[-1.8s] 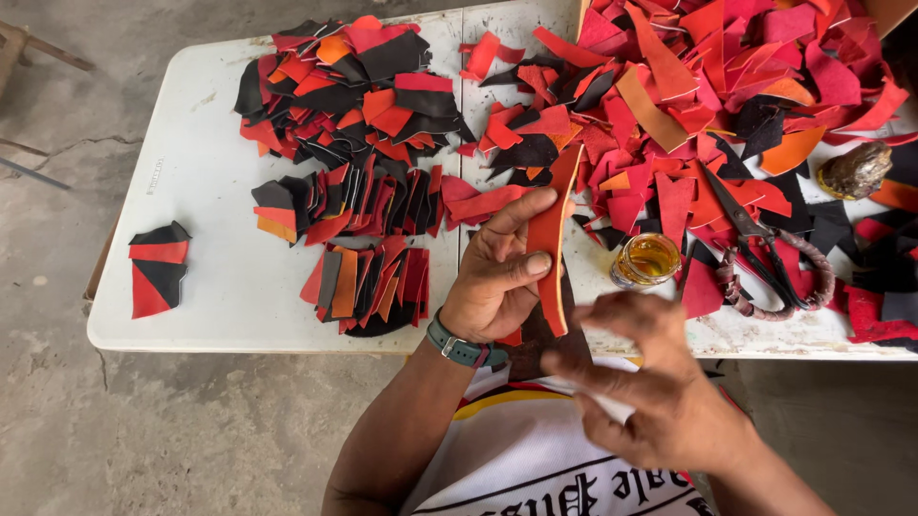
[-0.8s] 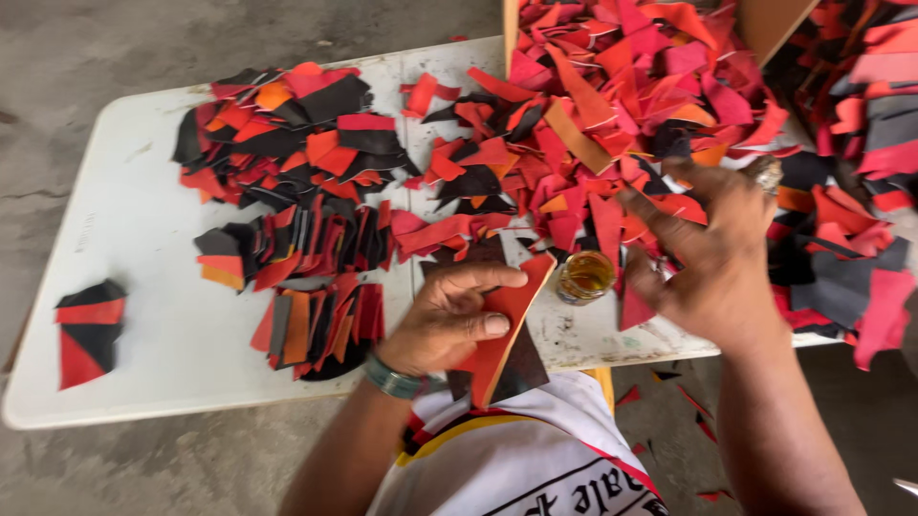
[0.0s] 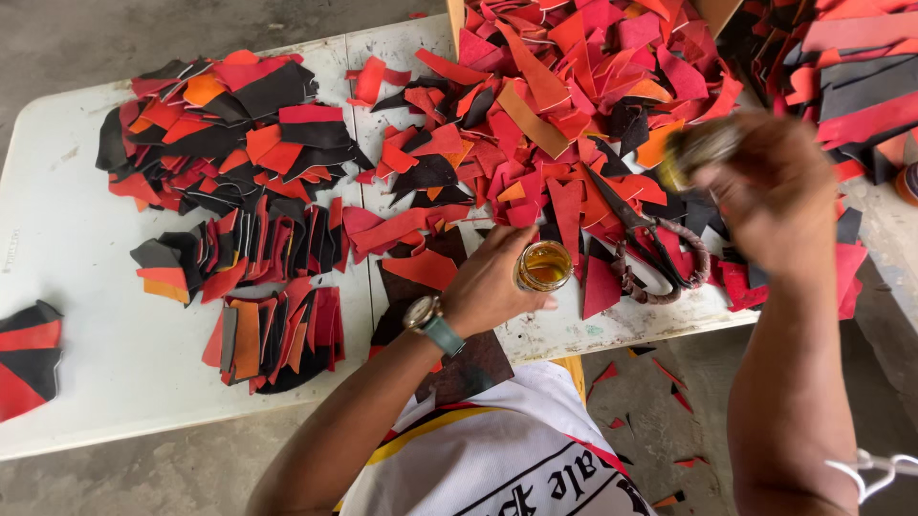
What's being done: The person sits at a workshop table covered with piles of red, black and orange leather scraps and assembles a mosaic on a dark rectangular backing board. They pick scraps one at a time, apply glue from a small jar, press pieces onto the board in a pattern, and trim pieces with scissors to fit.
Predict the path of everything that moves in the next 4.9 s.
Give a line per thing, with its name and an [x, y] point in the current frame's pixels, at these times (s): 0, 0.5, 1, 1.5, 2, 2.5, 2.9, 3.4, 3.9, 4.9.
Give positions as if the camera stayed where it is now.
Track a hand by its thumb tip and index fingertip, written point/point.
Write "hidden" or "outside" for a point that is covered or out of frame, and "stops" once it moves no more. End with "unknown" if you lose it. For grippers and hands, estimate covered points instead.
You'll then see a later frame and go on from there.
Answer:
long red leather scrap: [422, 269] [422, 269] [422, 269] [422, 269] [422, 269] [422, 269] [422, 269] [422, 269] [422, 269] [491, 293]
black leather piece with red stripe: [403, 342] [403, 342] [403, 342] [403, 342] [403, 342] [403, 342] [403, 342] [403, 342] [403, 342] [428, 305]
small glass glue jar: [544, 268] [519, 354] [493, 304] [527, 262] [700, 139] [695, 151] [692, 160] [700, 129] [681, 149] [681, 149]
glue-crusted jar lid with yellow rim: [699, 151] [553, 318] [505, 265] [555, 232] [746, 104] [733, 119] [723, 129] [714, 120] [690, 135] hidden
left hand: [554, 306]/[534, 231] [521, 384]/[545, 344] [515, 327]/[505, 286] [537, 277]/[510, 221] [502, 318]/[483, 271] [469, 365]/[450, 341] [294, 320]/[275, 307] [411, 315]/[398, 287] [417, 330]/[400, 281] [435, 275]/[428, 266]
right hand: [710, 182]/[736, 144] [583, 348]/[555, 286] [505, 294]/[499, 237] [543, 264]/[565, 220] [684, 124]/[781, 91] [671, 135]/[717, 115] [693, 126]/[714, 130] [666, 122]/[683, 119] unknown

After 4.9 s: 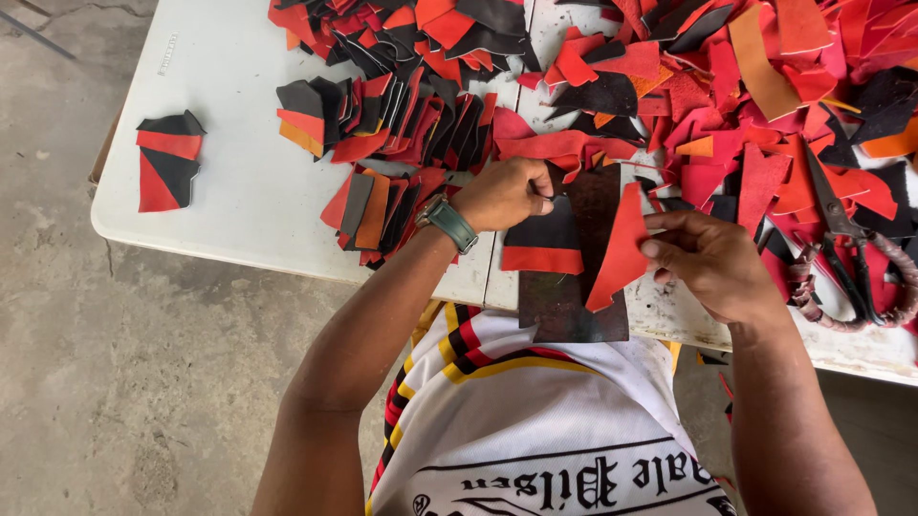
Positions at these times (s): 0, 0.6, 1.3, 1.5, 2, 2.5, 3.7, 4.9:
long red leather scrap: [621, 249] [612, 237] [594, 234] stops
black leather piece with red stripe: [544, 239] [540, 250] [543, 253] [543, 254] [543, 257] [544, 265] [550, 260] [550, 260]
left hand: [550, 210]/[545, 198] [549, 218]/[541, 211] [549, 222]/[543, 214] [549, 222]/[542, 215] [549, 225]/[543, 218] [555, 214]/[542, 223] [530, 325]/[478, 247] [554, 318]/[532, 265]
right hand: [651, 247]/[646, 230] [628, 223]/[624, 215] [610, 214]/[610, 210] [609, 216]/[610, 210] [633, 194]/[620, 184] [641, 220]/[632, 186] [637, 330]/[689, 233] [605, 327]/[647, 230]

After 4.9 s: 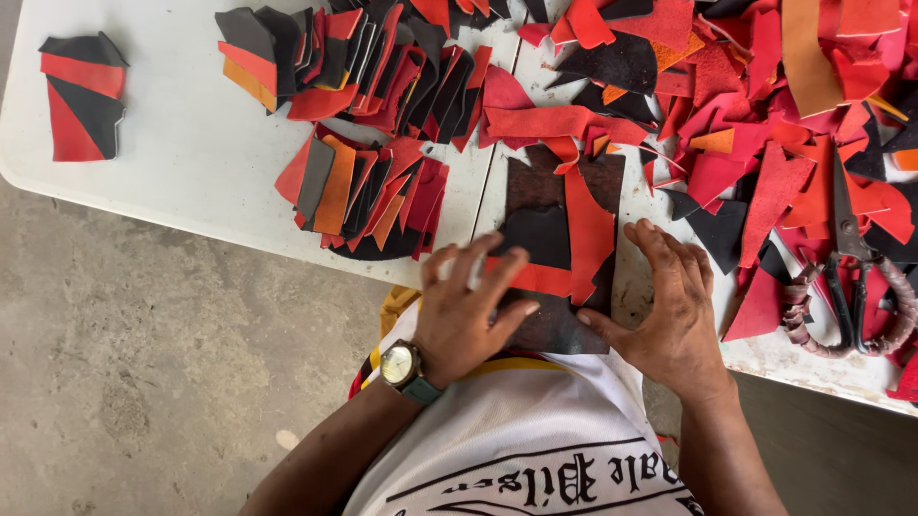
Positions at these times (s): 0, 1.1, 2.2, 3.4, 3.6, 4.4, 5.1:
long red leather scrap: [588, 232] [588, 232] [634, 230] [676, 191] [677, 158] [684, 179] [651, 207]
black leather piece with red stripe: [536, 251] [543, 237] [570, 248] [577, 188] [573, 148] [582, 168] [575, 220]
left hand: [532, 309]/[515, 254] [548, 252]/[532, 197] [608, 215]/[602, 193] [616, 207]/[616, 168] [605, 179]/[609, 143] [612, 202]/[621, 174] [630, 193]/[617, 171]
right hand: [585, 319]/[643, 225] [618, 276]/[680, 194] [639, 209]/[639, 199] [629, 206]/[691, 142] [625, 216]/[690, 143] [628, 221]/[649, 175] [654, 187]/[654, 178]

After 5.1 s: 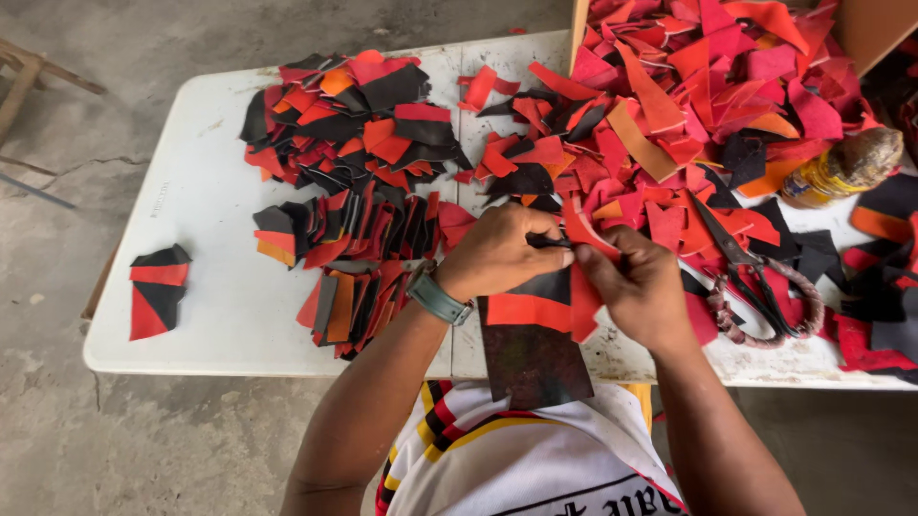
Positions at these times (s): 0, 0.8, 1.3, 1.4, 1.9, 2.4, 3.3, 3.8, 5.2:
long red leather scrap: [585, 268] [538, 270] [623, 260] [633, 265] [624, 290] [604, 242] [479, 148] [479, 134] [511, 136]
black leather piece with red stripe: [531, 291] [497, 281] [560, 257] [569, 256] [572, 272] [555, 287] [418, 188] [415, 173] [466, 183]
large scissors with wrapped handles: [740, 259] [759, 262] [735, 298] [733, 311] [706, 332] [667, 240] [619, 208] [528, 269] [550, 267]
left hand: [563, 261]/[551, 250] [502, 273]/[506, 253] [572, 242]/[582, 226] [584, 245]/[596, 227] [581, 266]/[588, 241] [568, 274]/[559, 251] [480, 205]/[474, 175] [463, 178]/[466, 175] [455, 193]/[428, 119]
right hand: [583, 254]/[584, 249] [780, 302]/[787, 298] [707, 320]/[734, 305] [692, 327]/[732, 315] [683, 337]/[690, 342] [618, 273]/[638, 260] [586, 226]/[580, 252] [509, 283]/[515, 286] [523, 270]/[527, 279]

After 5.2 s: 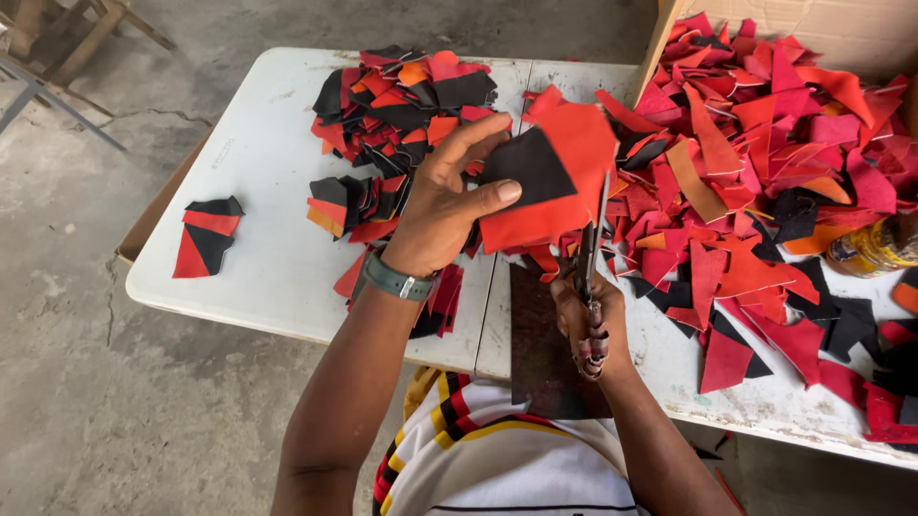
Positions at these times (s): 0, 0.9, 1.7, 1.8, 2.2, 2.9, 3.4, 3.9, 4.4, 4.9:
long red leather scrap: [581, 151] [560, 170] [562, 178] [562, 178] [566, 180] [570, 216] [584, 233] [583, 256] [560, 302] [568, 304]
black leather piece with red stripe: [529, 186] [514, 209] [515, 212] [515, 212] [517, 216] [526, 247] [537, 263] [539, 285] [524, 321] [531, 317]
large scissors with wrapped handles: [587, 284] [580, 295] [580, 295] [580, 295] [581, 297] [587, 301] [600, 306] [636, 302] [696, 282] [690, 273]
left hand: [517, 194]/[506, 121] [516, 211]/[533, 160] [516, 216]/[535, 167] [515, 216]/[536, 167] [520, 220]/[541, 171] [531, 250]/[551, 201] [544, 265]/[566, 217] [541, 281]/[565, 247] [518, 301]/[543, 260] [532, 300]/[548, 268]
right hand: [555, 285]/[557, 294] [548, 306]/[558, 300] [546, 301]/[556, 313] [547, 301]/[555, 314] [551, 302]/[555, 317] [555, 300]/[561, 313] [563, 302]/[568, 314] [631, 298]/[627, 304] [637, 287]/[654, 276] [632, 292]/[631, 277]

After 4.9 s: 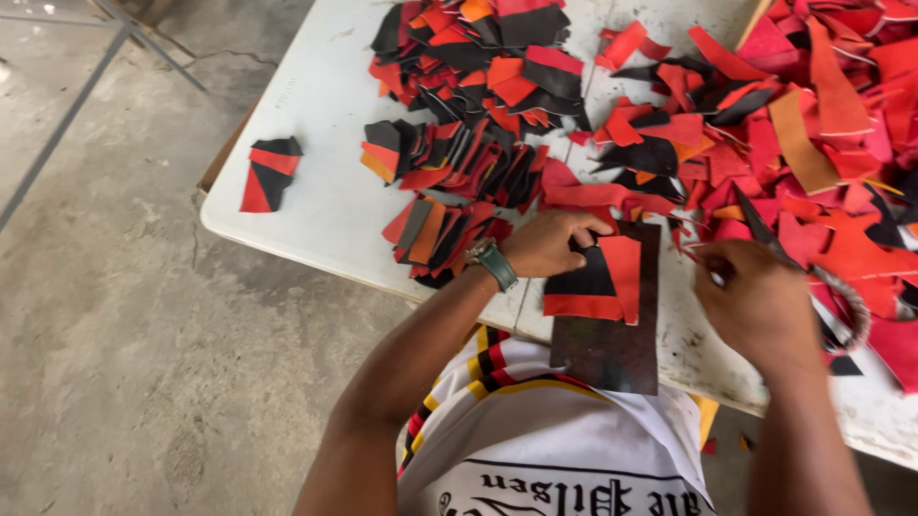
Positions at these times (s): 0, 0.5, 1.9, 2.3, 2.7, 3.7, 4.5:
long red leather scrap: [622, 272] [707, 322] [721, 217] [689, 196] [675, 203] [616, 271] [616, 271]
black leather piece with red stripe: [581, 282] [642, 331] [637, 229] [611, 210] [597, 208] [576, 278] [576, 278]
large scissors with wrapped handles: [775, 251] [788, 269] stops
left hand: [584, 265]/[606, 233] [679, 299]/[691, 280] [647, 273]/[658, 222] [643, 246]/[643, 231] [627, 244]/[629, 235] [551, 293]/[546, 263] [543, 275]/[537, 243]
right hand: [698, 267]/[701, 250] [733, 300]/[740, 289] [697, 250]/[708, 240] [660, 255]/[670, 235] [660, 231]/[653, 235] [636, 374]/[663, 334] [619, 376]/[649, 342]

